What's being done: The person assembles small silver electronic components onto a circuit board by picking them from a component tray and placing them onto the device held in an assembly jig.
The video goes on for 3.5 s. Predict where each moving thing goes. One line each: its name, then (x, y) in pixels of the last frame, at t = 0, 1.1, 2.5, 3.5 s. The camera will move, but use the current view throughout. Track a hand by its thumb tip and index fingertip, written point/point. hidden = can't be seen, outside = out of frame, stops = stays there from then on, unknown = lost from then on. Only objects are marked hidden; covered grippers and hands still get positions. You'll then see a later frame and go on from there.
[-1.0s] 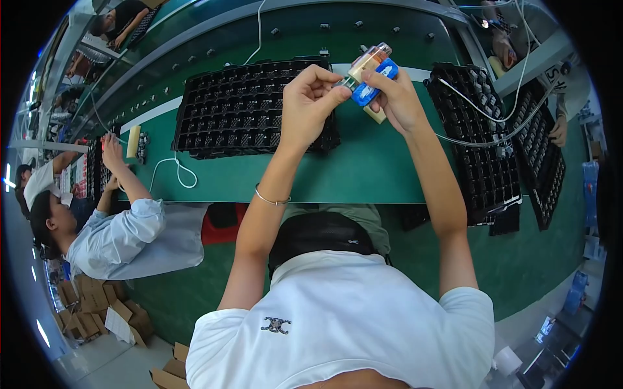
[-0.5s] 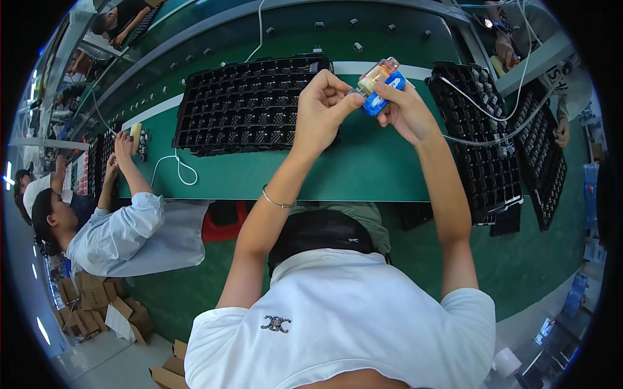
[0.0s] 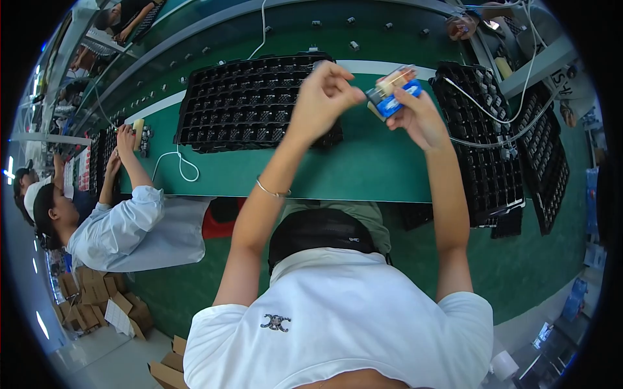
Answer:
blue and orange handheld assembly jig: (394, 92) (404, 87) (380, 71) (409, 86)
left hand: (360, 91)/(345, 81) (317, 63)/(299, 67) (355, 87)/(343, 82) (289, 151)/(282, 119)
right hand: (393, 87)/(385, 84) (394, 90)/(408, 81) (374, 62)/(363, 63) (399, 92)/(411, 82)

